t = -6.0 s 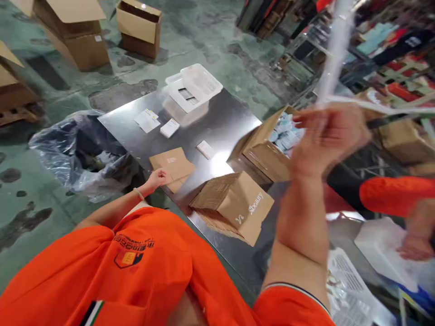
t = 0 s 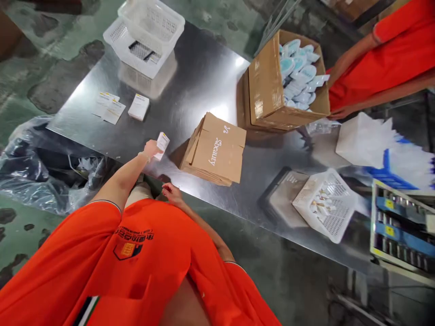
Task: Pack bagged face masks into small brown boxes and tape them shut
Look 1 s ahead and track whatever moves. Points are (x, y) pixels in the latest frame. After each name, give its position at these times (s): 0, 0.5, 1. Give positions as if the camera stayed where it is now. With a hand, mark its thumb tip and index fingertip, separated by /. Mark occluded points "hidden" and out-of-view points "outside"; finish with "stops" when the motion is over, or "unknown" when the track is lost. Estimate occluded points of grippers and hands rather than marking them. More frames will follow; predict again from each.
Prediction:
stack of white labels: (161, 145) (135, 139) (101, 147)
left hand: (165, 149)/(161, 148) (135, 147)/(138, 140) (103, 151)/(106, 148)
right hand: (162, 189)/(161, 189) (138, 141)/(138, 143) (145, 69)/(149, 68)

